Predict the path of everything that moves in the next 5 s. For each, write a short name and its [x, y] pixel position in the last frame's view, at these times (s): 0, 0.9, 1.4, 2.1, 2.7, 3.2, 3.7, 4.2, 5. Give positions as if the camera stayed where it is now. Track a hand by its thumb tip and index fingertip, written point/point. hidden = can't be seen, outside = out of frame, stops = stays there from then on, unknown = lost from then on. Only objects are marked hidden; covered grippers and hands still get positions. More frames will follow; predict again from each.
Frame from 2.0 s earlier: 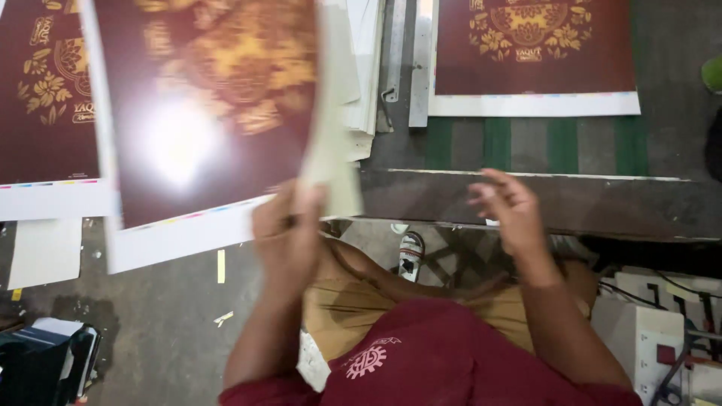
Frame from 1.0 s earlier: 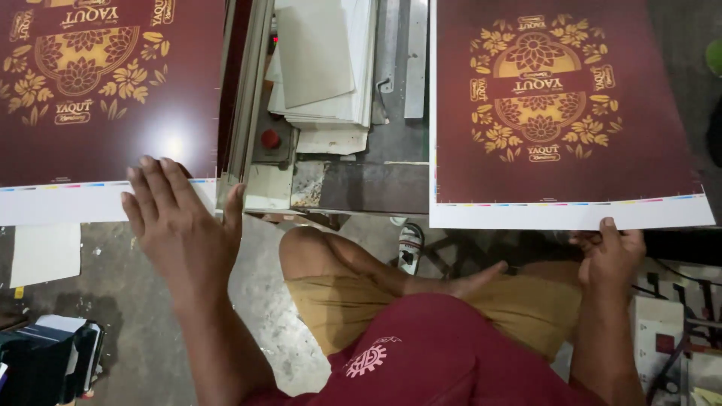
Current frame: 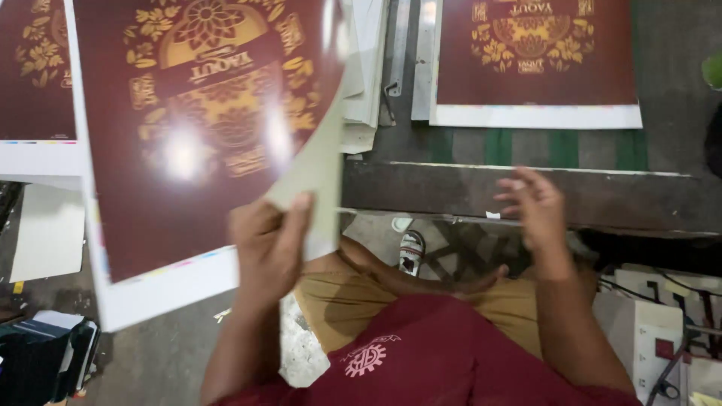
maroon and gold printed sheet: [214, 70] [508, 90] [532, 89] [522, 13] hidden hidden hidden hidden hidden
maroon and gold printed sheet: [47, 28] [47, 28] [97, 18] [165, 11] [444, 46] [537, 87] [540, 89] [533, 29] outside
left hand: [304, 196]/[310, 208] [229, 141]/[157, 125] [190, 159]/[180, 165] [272, 178]/[272, 178] [430, 175]/[426, 166] [273, 133]/[263, 136] [278, 144]/[275, 149] [269, 170]/[265, 160] [316, 131]/[315, 133]
right hand: [516, 182]/[515, 168] [576, 210]/[581, 203] [590, 208]/[595, 198] [530, 184]/[531, 169] [532, 180]/[547, 170] [615, 223]/[630, 207] [611, 221]/[621, 210] [599, 122]/[601, 116] [451, 175]/[446, 156]

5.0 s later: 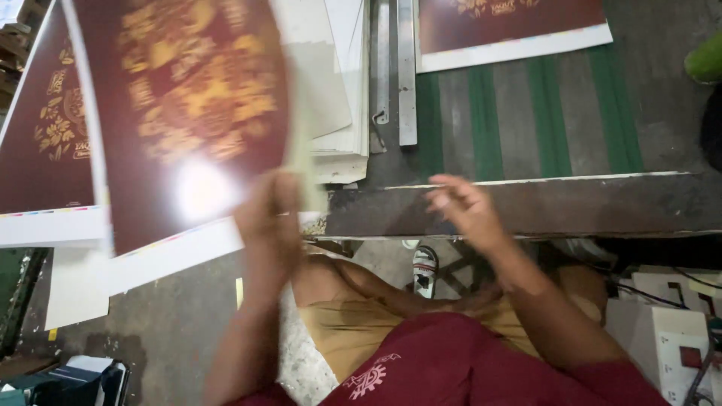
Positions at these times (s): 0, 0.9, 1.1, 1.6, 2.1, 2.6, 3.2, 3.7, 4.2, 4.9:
maroon and gold printed sheet: [197, 56] [518, 82] [500, 62] [513, 15] [513, 15] hidden hidden hidden hidden hidden
maroon and gold printed sheet: [62, 90] [62, 90] [89, 87] [94, 93] [337, 58] [499, 89] [507, 40] [483, 24] hidden hidden
maroon and gold printed sheet: hidden hidden hidden [98, 81] [98, 81] [98, 81] [106, 83] [229, 82] [444, 50] [508, 82]
left hand: [290, 181]/[291, 181] [200, 216]/[142, 213] [184, 215]/[145, 213] [150, 207]/[160, 236] [470, 213]/[456, 191] [210, 204]/[153, 199] [156, 204]/[155, 227] [337, 198]/[340, 196] [321, 196]/[311, 179] [184, 216]/[167, 214]
right hand: [440, 199]/[434, 180] [613, 200]/[617, 188] [592, 163]/[596, 152] [553, 140]/[575, 128] [435, 218]/[439, 199] [595, 200]/[601, 188] [587, 120]/[589, 114] [439, 207]/[436, 185] [523, 185]/[521, 181] [590, 182]/[591, 174]

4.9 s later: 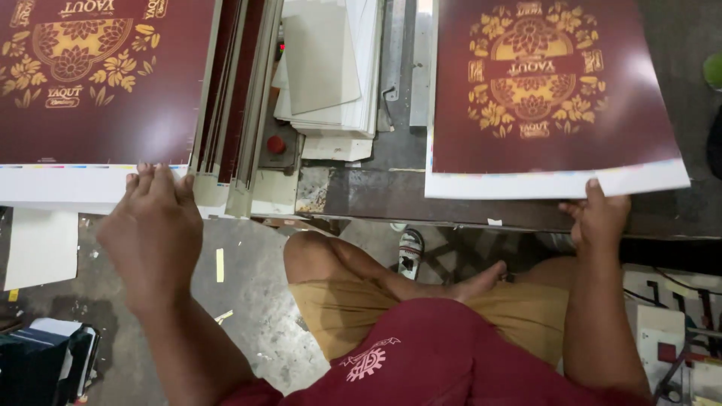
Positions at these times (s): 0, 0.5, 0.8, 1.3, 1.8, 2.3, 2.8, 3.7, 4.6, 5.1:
maroon and gold printed sheet: [530, 68] [532, 0] [532, 0] [532, 0] hidden hidden hidden hidden hidden hidden
maroon and gold printed sheet: [88, 11] [92, 28] [121, 31] [426, 8] [549, 66] [531, 22] outside hidden hidden hidden
maroon and gold printed sheet: hidden hidden [95, 5] [95, 5] [95, 5] [95, 12] [83, 36] [537, 72] outside outside
maroon and gold printed sheet: hidden hidden hidden hidden hidden hidden [171, 19] [195, 16] [194, 25] [201, 23]
left hand: [177, 177]/[157, 173] [158, 167]/[141, 198] [186, 158]/[195, 175] [464, 209]/[454, 170] [218, 181]/[148, 176] [199, 180]/[188, 183] [111, 164]/[138, 192] [291, 211]/[259, 162] [242, 194]/[232, 177] [240, 186]/[232, 168]
right hand: [592, 181]/[593, 173] [577, 134]/[590, 123] [503, 167]/[505, 149] [471, 190]/[473, 179] [598, 200]/[600, 188] [582, 131]/[584, 121] [541, 159]/[544, 145] [611, 211]/[608, 202] [595, 107]/[596, 91] [557, 120]/[565, 109]

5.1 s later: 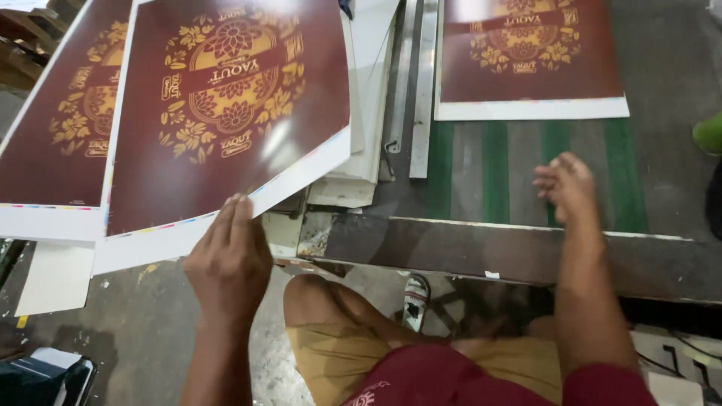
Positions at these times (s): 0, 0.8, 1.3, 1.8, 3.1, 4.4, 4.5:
maroon and gold printed sheet: [231, 74] [359, 106] [530, 77] [518, 38] hidden hidden hidden
maroon and gold printed sheet: [96, 77] [96, 77] [96, 77] [96, 77] [520, 83] [532, 6] [532, 6]
maroon and gold printed sheet: hidden hidden hidden hidden [132, 43] [205, 33] [255, 34]
left hand: [252, 215]/[247, 198] [352, 268]/[352, 239] [243, 178]/[215, 149] [178, 205]/[151, 204] [202, 188]/[146, 166] [333, 193]/[329, 192] [408, 216]/[405, 194]
right hand: [551, 165]/[559, 155] [478, 177]/[468, 166] [584, 200]/[590, 193] [552, 113]/[551, 110] [590, 197]/[607, 181] [425, 211]/[423, 186] [396, 233]/[400, 192]

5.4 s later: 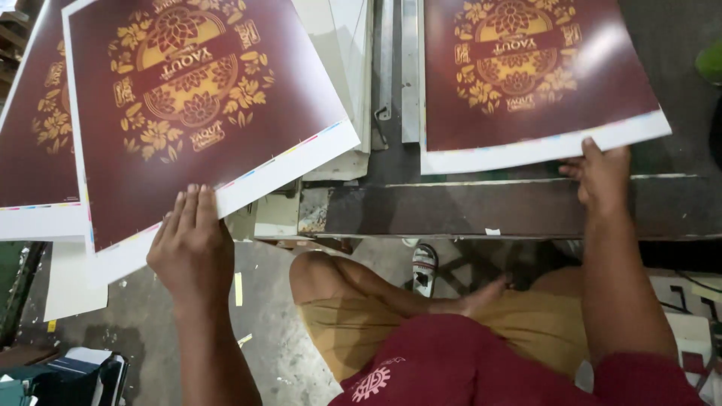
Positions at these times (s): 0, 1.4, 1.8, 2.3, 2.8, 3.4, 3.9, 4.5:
maroon and gold printed sheet: [186, 64] [523, 67] [509, 48] outside outside hidden hidden hidden
maroon and gold printed sheet: [51, 90] [208, 61] [208, 63] [210, 58] [360, 81] [524, 86] [510, 29] outside
maroon and gold printed sheet: hidden [63, 65] [63, 65] [63, 65] [63, 65] [63, 65] [101, 70] [294, 68]
left hand: [208, 205]/[203, 186] [309, 221]/[271, 176] [261, 211]/[248, 197] [290, 213]/[279, 198] [419, 235]/[402, 197] [187, 212]/[161, 207] [135, 203]/[142, 223] [438, 195]/[430, 180]
right hand: [587, 138]/[591, 129] [582, 188]/[585, 180] [557, 148]/[555, 142] [513, 139]/[513, 128] [511, 178]/[510, 160] [626, 207]/[636, 189] [588, 115]/[589, 108] [411, 239]/[421, 191]

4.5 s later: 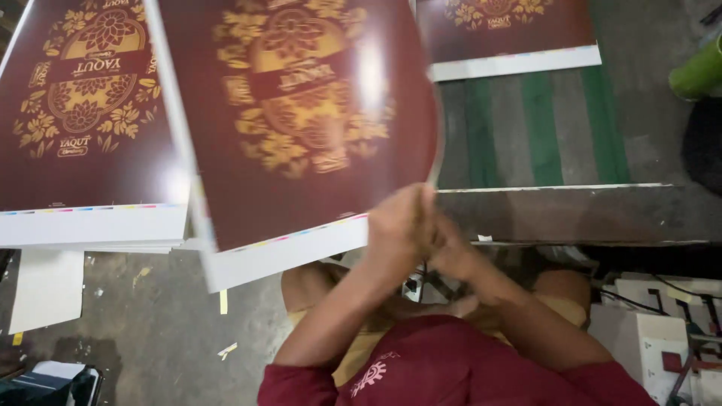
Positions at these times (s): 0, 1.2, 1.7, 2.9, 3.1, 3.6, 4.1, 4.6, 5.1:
maroon and gold printed sheet: [302, 79] [517, 59] [515, 28] hidden hidden hidden hidden hidden hidden
maroon and gold printed sheet: [96, 65] [120, 70] [260, 85] [515, 100] [514, 68] [502, 27] hidden hidden hidden
maroon and gold printed sheet: hidden hidden [94, 77] [108, 71] [117, 74] [256, 70] [500, 93] [517, 115] [518, 63]
maroon and gold printed sheet: hidden hidden hidden hidden hidden [96, 78] [96, 78] [96, 78] [124, 86]
left hand: [438, 207]/[431, 191] [153, 219]/[152, 231] [367, 205]/[364, 204] [184, 208]/[171, 224] [158, 200]/[155, 226] [369, 194]/[366, 190] [331, 190]/[326, 170] [192, 220]/[156, 208] [155, 196]/[152, 224]
right hand: [408, 247]/[419, 200] [586, 146]/[589, 138] [446, 219]/[443, 197] [591, 203]/[596, 194] [583, 151]/[582, 146] [438, 214]/[436, 187] [561, 217]/[570, 208] [598, 234]/[602, 221] [582, 196]/[589, 184]

